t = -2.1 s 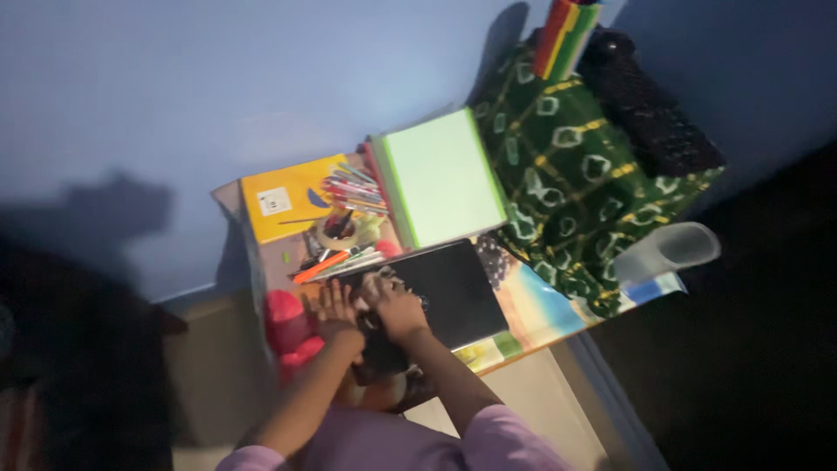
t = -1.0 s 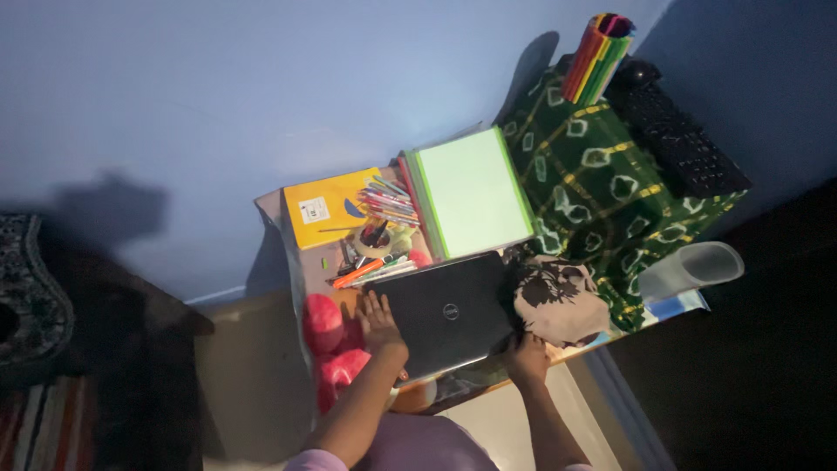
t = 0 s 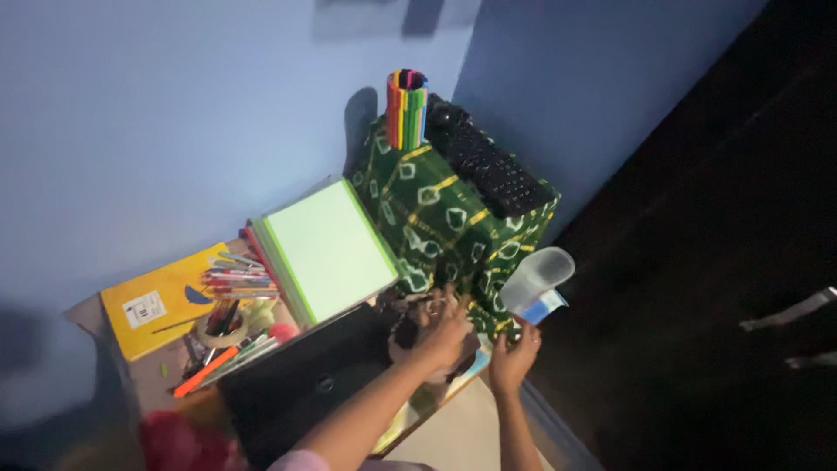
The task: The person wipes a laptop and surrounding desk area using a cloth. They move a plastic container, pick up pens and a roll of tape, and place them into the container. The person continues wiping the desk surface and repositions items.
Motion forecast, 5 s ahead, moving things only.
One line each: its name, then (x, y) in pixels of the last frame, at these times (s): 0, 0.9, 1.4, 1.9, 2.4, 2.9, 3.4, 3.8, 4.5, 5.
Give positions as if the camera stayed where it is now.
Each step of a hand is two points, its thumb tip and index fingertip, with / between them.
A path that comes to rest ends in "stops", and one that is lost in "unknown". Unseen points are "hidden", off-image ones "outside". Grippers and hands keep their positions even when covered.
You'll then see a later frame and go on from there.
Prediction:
clear plastic container: (536, 280) (542, 298) (523, 312) (380, 327) (347, 365) (357, 357) (367, 348) stops
left hand: (455, 345)/(463, 295) (524, 322)/(519, 303) (498, 338)/(495, 331) (358, 363)/(339, 334) (306, 388)/(290, 352) (305, 361)/(305, 336) (316, 343)/(320, 318) (322, 341)/(322, 315) (325, 347)/(320, 315) (318, 353)/(299, 317)
right hand: (503, 334)/(514, 315) (562, 304)/(586, 289) (556, 298)/(547, 291) (420, 309)/(414, 304) (385, 360)/(382, 347) (396, 351)/(394, 339) (406, 341)/(400, 333) (406, 335)/(393, 329) (404, 340)/(389, 329) (401, 336)/(407, 323)

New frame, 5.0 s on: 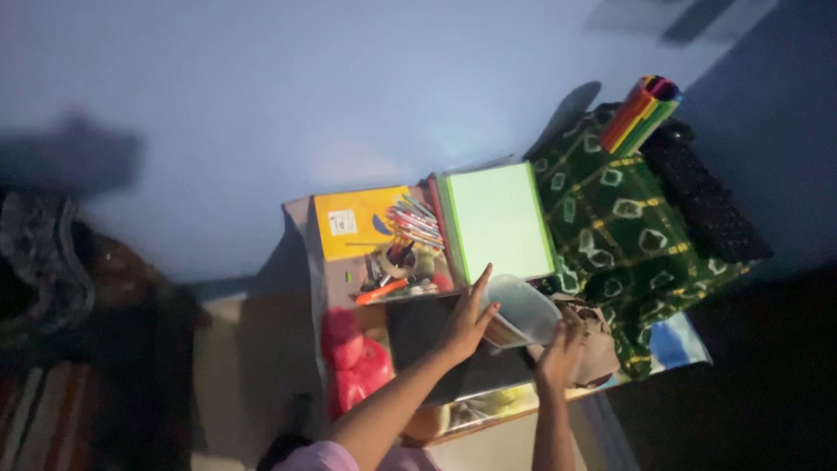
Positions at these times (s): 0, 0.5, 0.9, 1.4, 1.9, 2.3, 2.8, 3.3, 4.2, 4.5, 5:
beige and black patterned cloth: (590, 343) (590, 343) (590, 343) (590, 343) (590, 343) (590, 343) (590, 343) (590, 343) (575, 330) (568, 344) (498, 393)
orange pen-like cutter: (382, 290) (382, 290) (376, 293) (378, 292) (378, 289) (375, 291) (387, 307) (408, 314) (445, 371) (436, 356) (435, 361)
left hand: (495, 306)/(488, 267) (383, 297)/(385, 272) (363, 307)/(365, 296) (361, 305)/(360, 297) (364, 299)/(364, 291) (355, 270)/(360, 271) (384, 288)/(391, 290) (398, 293)/(403, 296) (425, 343)/(433, 352) (409, 338)/(417, 342) (423, 331)/(428, 334)
right hand: (562, 321)/(567, 311) (449, 312)/(455, 290) (382, 323)/(380, 315) (406, 323)/(401, 319) (402, 326)/(398, 321) (407, 333)/(403, 327) (391, 324)/(382, 324) (421, 325)/(407, 342) (517, 349)/(549, 333) (538, 376)/(553, 367) (467, 369)/(465, 357)

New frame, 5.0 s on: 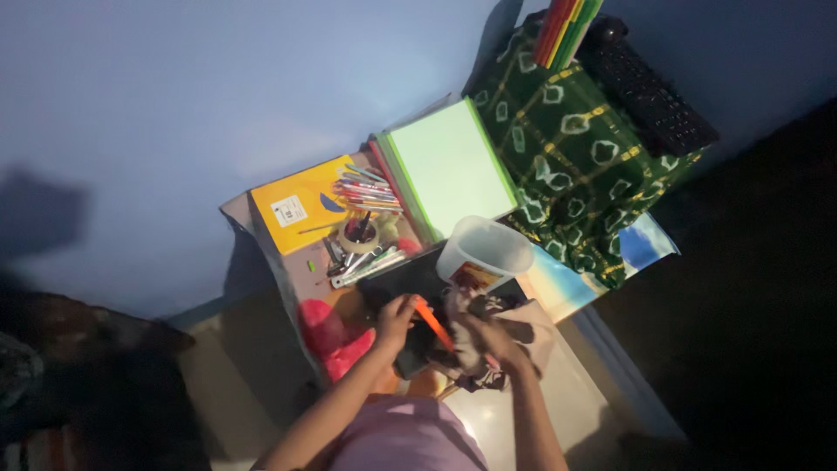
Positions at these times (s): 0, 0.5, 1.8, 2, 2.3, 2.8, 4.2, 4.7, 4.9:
beige and black patterned cloth: (497, 340) (443, 335) (429, 348) (434, 349) (440, 342) (440, 346) (477, 345) (484, 355) (475, 356)
orange pen-like cutter: (433, 323) hidden hidden (426, 292) (411, 279) (380, 280) (460, 236) (495, 251) (482, 255)
left hand: (415, 298)/(421, 299) (389, 283)/(392, 291) (416, 289)/(419, 290) (428, 292)/(430, 296) (411, 285)/(415, 280) (359, 254)/(368, 251) (446, 220)/(446, 207) (489, 257)/(489, 242) (479, 261)/(480, 250)
right hand: (464, 324)/(460, 313) (389, 297)/(389, 291) (417, 306)/(416, 291) (437, 295)/(427, 298) (422, 300)/(420, 293) (411, 309)/(420, 314) (472, 293)/(480, 276) (492, 307)/(509, 275) (489, 310)/(504, 277)

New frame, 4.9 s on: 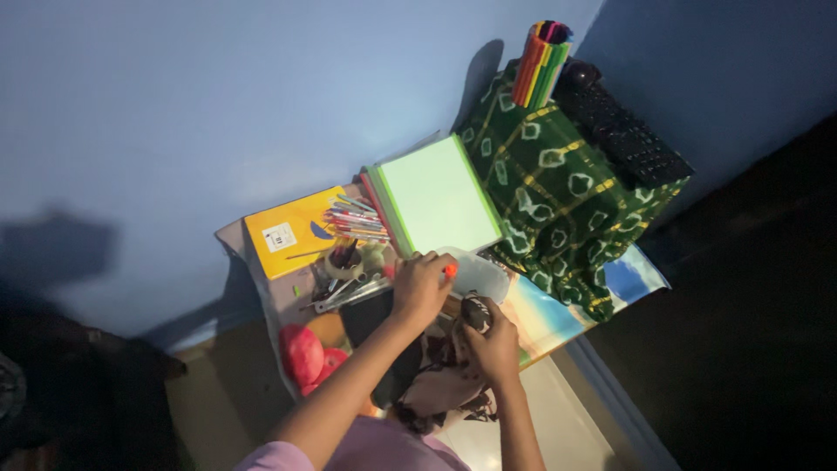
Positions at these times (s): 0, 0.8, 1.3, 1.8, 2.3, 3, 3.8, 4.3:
beige and black patterned cloth: (447, 372) (448, 374) (446, 375) (446, 376) (449, 371) (438, 372) (455, 376) (507, 374)
orange pen-like cutter: (450, 271) (442, 283) (438, 288) (434, 285) (390, 250) (362, 295) stops
left hand: (453, 279)/(453, 269) (432, 282)/(436, 285) (434, 288)/(437, 291) (434, 287)/(438, 288) (370, 249)/(364, 239) (357, 300)/(349, 291) (427, 395)/(442, 360) (464, 365)/(468, 349)
right hand: (466, 328)/(481, 297) (468, 332)/(480, 303) (469, 334)/(478, 305) (467, 334)/(476, 306) (463, 318)/(483, 291) (435, 342)/(454, 318) (454, 382)/(474, 363) (531, 379)/(551, 375)

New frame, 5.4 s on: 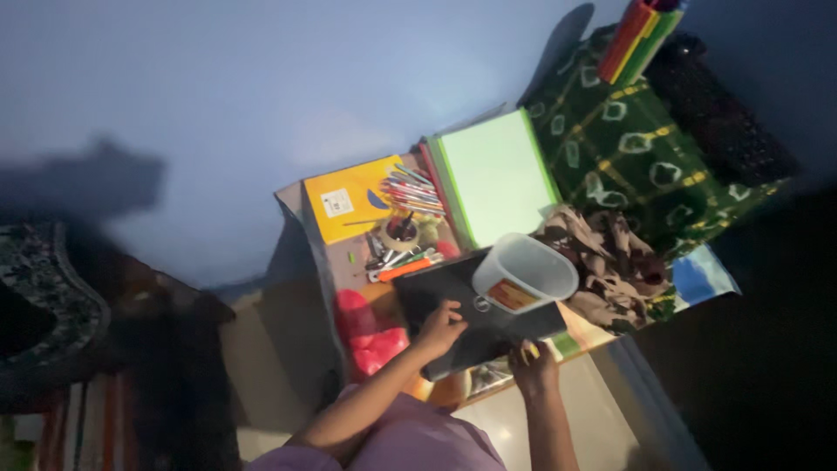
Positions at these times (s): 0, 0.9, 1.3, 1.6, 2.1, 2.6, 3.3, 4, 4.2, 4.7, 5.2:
roll of beige tape: (399, 234) (413, 233) (408, 231) (412, 224) (405, 215) (404, 202) (419, 256) (420, 306) (417, 304) (426, 293) (423, 290)
left hand: (465, 322)/(456, 303) (404, 254)/(398, 226) (416, 252)/(398, 226) (420, 242)/(404, 235) (406, 221)/(399, 226) (403, 213)/(401, 227) (397, 249)/(416, 278) (413, 291)/(413, 294) (405, 297)/(408, 296) (417, 291)/(416, 287) (416, 291)/(402, 283)
right hand: (540, 331)/(533, 331) (435, 312)/(431, 307) (460, 309)/(453, 303) (459, 307)/(450, 302) (465, 316)/(453, 313) (467, 333)/(459, 327) (466, 318)/(460, 308) (438, 326)/(434, 326) (437, 320)/(432, 320) (442, 306)/(442, 306) (443, 301)/(443, 308)

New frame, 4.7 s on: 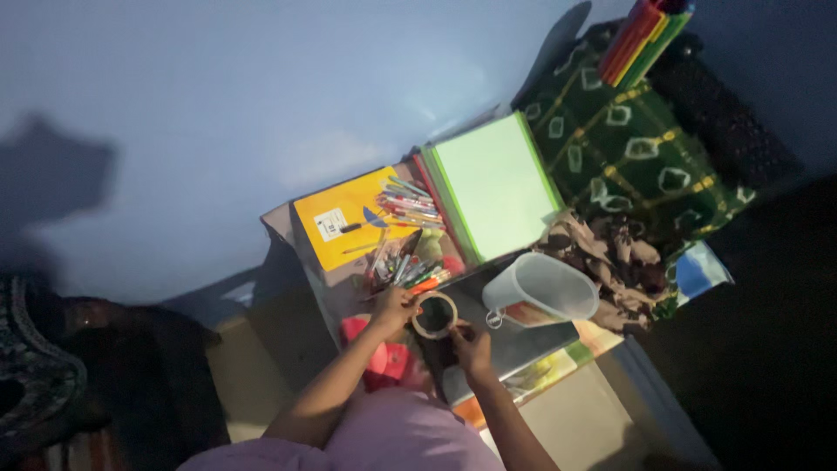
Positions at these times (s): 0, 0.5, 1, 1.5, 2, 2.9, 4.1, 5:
beige and black patterned cloth: (608, 266) (608, 266) (608, 266) (608, 266) (608, 266) (603, 273) (532, 323) (440, 300)
left hand: (420, 310)/(419, 305) (419, 309)/(404, 302) (415, 251)/(419, 235) (415, 260)/(411, 232) (463, 281)/(466, 254) (592, 314)/(600, 272) (504, 302)/(513, 292) (438, 278)/(432, 257)
right hand: (449, 324)/(449, 323) (450, 320)/(450, 326) (451, 321)/(452, 330) (466, 320)/(458, 328) (534, 347)/(530, 346) (567, 311)/(587, 278) (559, 295)/(568, 282) (453, 288)/(442, 273)

